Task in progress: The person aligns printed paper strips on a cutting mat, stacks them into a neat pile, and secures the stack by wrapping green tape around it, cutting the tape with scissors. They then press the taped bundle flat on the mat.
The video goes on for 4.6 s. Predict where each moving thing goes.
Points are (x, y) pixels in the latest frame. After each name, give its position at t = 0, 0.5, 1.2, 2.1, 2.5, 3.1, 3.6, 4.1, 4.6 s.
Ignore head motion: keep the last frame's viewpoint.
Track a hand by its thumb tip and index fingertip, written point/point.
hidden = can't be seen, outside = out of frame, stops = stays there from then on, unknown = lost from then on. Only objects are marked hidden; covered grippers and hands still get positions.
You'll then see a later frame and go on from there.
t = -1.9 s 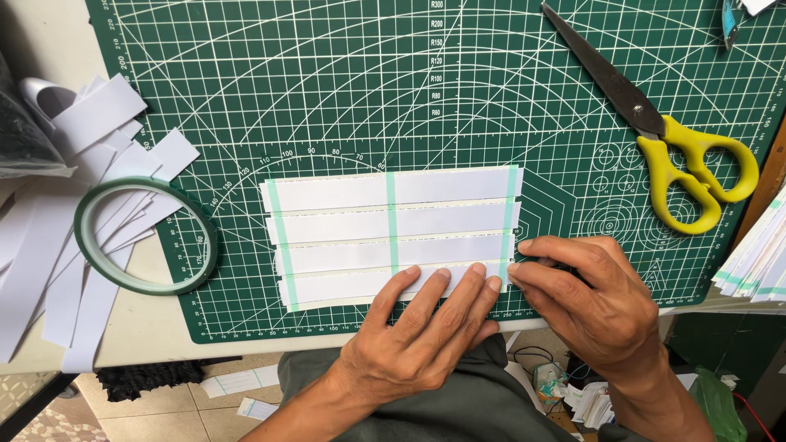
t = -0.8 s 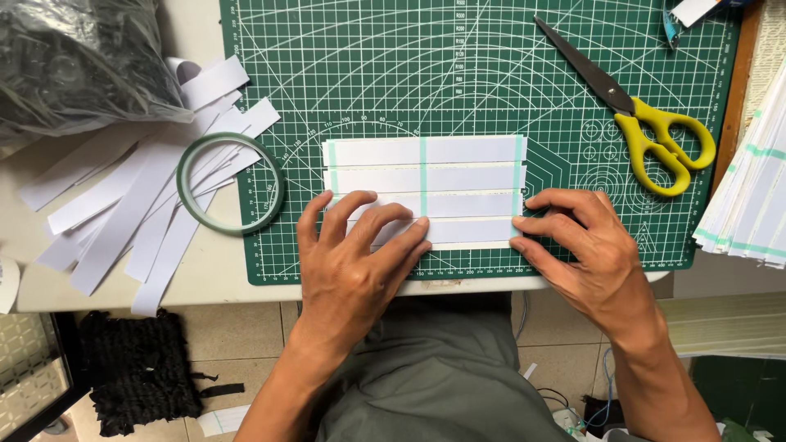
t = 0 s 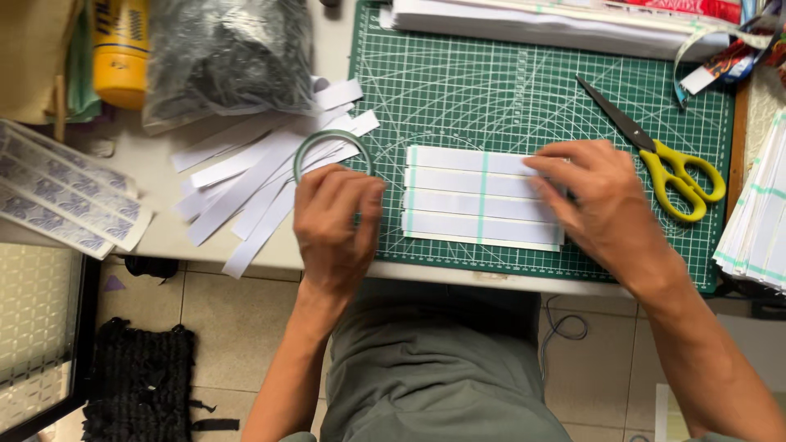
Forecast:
white sheet of paper strips joined with green tape: (484, 198) (484, 198) (484, 198) (489, 197) (494, 191) (536, 177) (542, 122) (498, 203) (501, 206)
left hand: (382, 186)/(381, 185) (434, 219)/(407, 169) (310, 220)/(334, 175) (399, 168)/(414, 186) (417, 152)/(423, 167) (521, 129)/(506, 151) (475, 83)/(474, 75) (387, 196)/(420, 185) (502, 220)/(528, 189)
right hand: (536, 187)/(531, 166) (509, 194)/(493, 161) (452, 251)/(448, 204) (443, 210)/(451, 208) (447, 223)/(458, 216) (582, 156)/(576, 37) (574, 136)/(571, 100) (536, 256)/(539, 233) (569, 230)/(575, 205)

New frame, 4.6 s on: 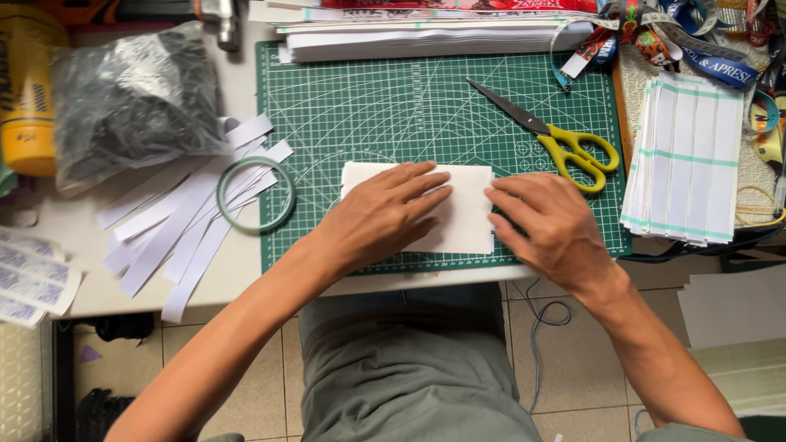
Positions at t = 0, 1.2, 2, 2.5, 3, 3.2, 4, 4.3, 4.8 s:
left hand: (429, 220)/(445, 187) (476, 243)/(480, 203) (484, 243)/(483, 213) (485, 241)/(485, 210) (470, 238)/(466, 207) (467, 239)/(464, 206) (472, 279)/(471, 260) (475, 287)/(472, 265) (480, 284)/(470, 267)
right hand: (493, 218)/(492, 194) (521, 183)/(507, 170) (532, 193)/(511, 173) (526, 209)/(507, 187) (542, 261)/(520, 239) (517, 305)/(503, 283) (510, 281)/(511, 265) (508, 277)/(509, 259) (511, 265)/(514, 250)

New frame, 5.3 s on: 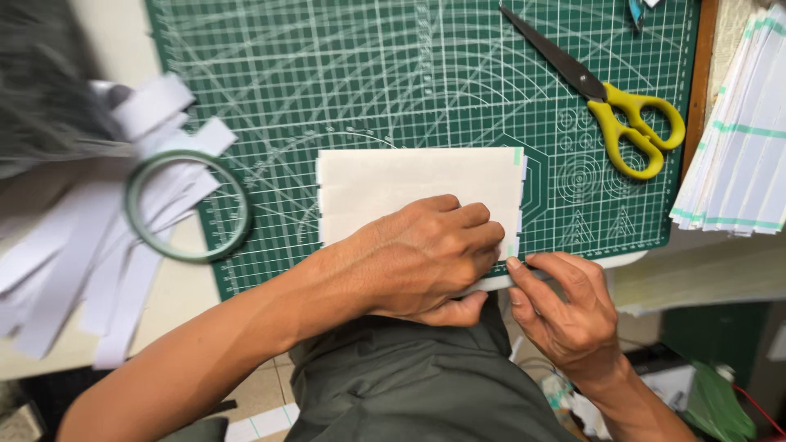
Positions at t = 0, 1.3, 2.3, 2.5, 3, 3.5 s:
left hand: (480, 299)/(470, 259) (379, 176)/(394, 175) (380, 172)/(396, 170) (379, 167)/(400, 163) (389, 173)/(400, 167) (401, 223)/(398, 182)
right hand: (513, 285)/(513, 263) (454, 158)/(436, 136) (459, 155)/(431, 131) (450, 161)/(427, 140) (464, 203)/(428, 154) (460, 290)/(440, 263)

